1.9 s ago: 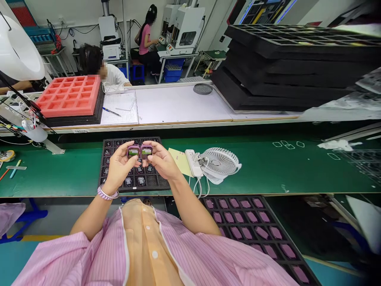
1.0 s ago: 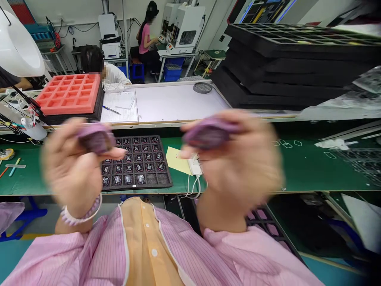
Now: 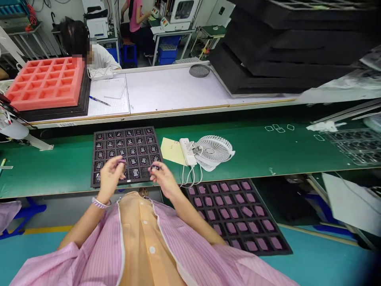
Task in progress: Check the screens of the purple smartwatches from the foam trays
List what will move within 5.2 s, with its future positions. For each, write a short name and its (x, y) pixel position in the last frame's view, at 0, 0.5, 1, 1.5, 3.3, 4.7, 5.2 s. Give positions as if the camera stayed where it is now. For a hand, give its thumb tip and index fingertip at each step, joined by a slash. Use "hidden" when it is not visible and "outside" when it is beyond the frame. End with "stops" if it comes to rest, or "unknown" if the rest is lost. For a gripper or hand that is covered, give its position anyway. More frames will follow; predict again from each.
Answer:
purple smartwatch: (121, 162) (146, 175) (53, 198) stops
purple smartwatch: (155, 168) (159, 175) (156, 178) (65, 195) stops
black foam tray of watches: (127, 156) (127, 156) (127, 156) (130, 160) (38, 178) (51, 180) (51, 180)
black foam tray of watches: hidden hidden hidden hidden (129, 158) (136, 168) (135, 167)
left hand: (123, 164)/(120, 157) (149, 177)/(150, 167) (142, 174)/(140, 165) (95, 175)/(99, 185) (27, 196)/(19, 203) unknown
right hand: (152, 168)/(152, 163) (161, 178)/(160, 165) (159, 179)/(157, 169) (158, 151)/(156, 155) (98, 166)/(99, 166) (173, 167)/(171, 162) (171, 166)/(168, 161)

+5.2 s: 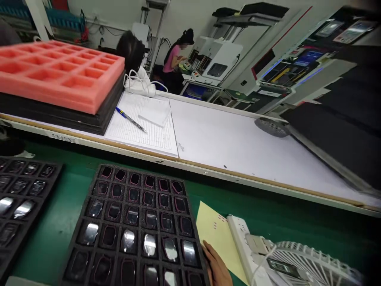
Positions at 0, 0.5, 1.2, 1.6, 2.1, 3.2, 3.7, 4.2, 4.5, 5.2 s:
black foam tray of watches: (138, 232) (146, 229) (138, 249) stops
purple smartwatch: (106, 172) (106, 172) (104, 180) (112, 179) (126, 177) (134, 204) (134, 206) stops
purple smartwatch: (120, 175) (120, 175) (120, 175) (120, 175) (135, 180) (149, 206) (150, 209) stops
right hand: (206, 260)/(197, 243) (203, 256)/(196, 239) (216, 280)/(200, 268) (125, 191)/(125, 188) (126, 192)/(128, 191) (158, 233)/(148, 205) (160, 236)/(149, 207) (161, 236)/(150, 209) stops

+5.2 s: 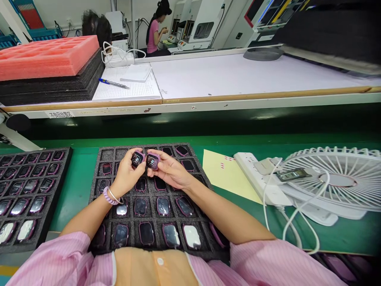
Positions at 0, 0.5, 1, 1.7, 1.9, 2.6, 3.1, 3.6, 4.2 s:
right hand: (158, 164)/(148, 152) (158, 164)/(148, 152) (157, 164)/(147, 153) (154, 161)/(150, 151) (154, 162)/(151, 150) (153, 161)/(152, 152) (154, 164)/(152, 152) (156, 155)/(153, 151) (154, 161)/(154, 152)

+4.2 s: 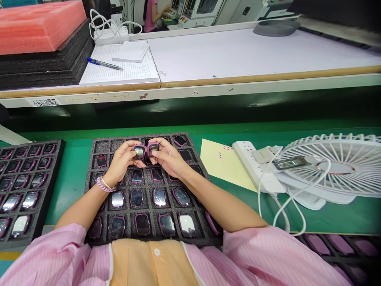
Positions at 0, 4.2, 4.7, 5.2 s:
purple smartwatch: (139, 152) hidden hidden (113, 105)
purple smartwatch: (154, 149) hidden hidden (196, 91)

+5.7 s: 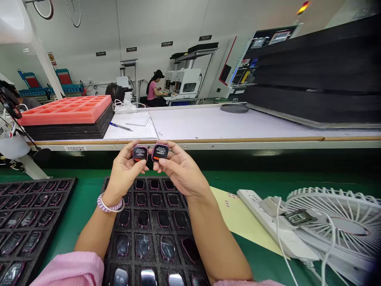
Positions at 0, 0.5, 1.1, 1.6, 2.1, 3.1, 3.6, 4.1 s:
purple smartwatch: (140, 154) (148, 157) (143, 152) (141, 153) (136, 136) (133, 87) (132, 82) (138, 129)
purple smartwatch: (160, 153) (163, 155) (158, 152) (158, 153) (158, 134) (155, 83) (158, 78) (157, 128)
left hand: (149, 159)/(140, 139) (150, 158)/(146, 142) (142, 153)/(141, 139) (141, 154)/(140, 140) (134, 139)/(133, 122) (140, 99)/(131, 62) (146, 94)/(132, 57) (149, 140)/(138, 112)
right hand: (157, 160)/(157, 143) (157, 156)/(159, 146) (155, 152)/(156, 143) (162, 145)/(154, 144) (163, 121)/(154, 123) (157, 101)/(150, 67) (153, 92)/(150, 62) (157, 144)/(152, 116)

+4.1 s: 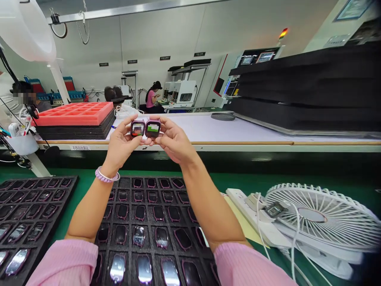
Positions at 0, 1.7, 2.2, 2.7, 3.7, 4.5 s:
purple smartwatch: (138, 129) hidden hidden (37, 164) (112, 183) (109, 184)
purple smartwatch: (153, 128) hidden hidden (133, 155) (126, 183) hidden
purple smartwatch: (138, 182) (138, 182) (138, 182) (138, 182) hidden (141, 174)

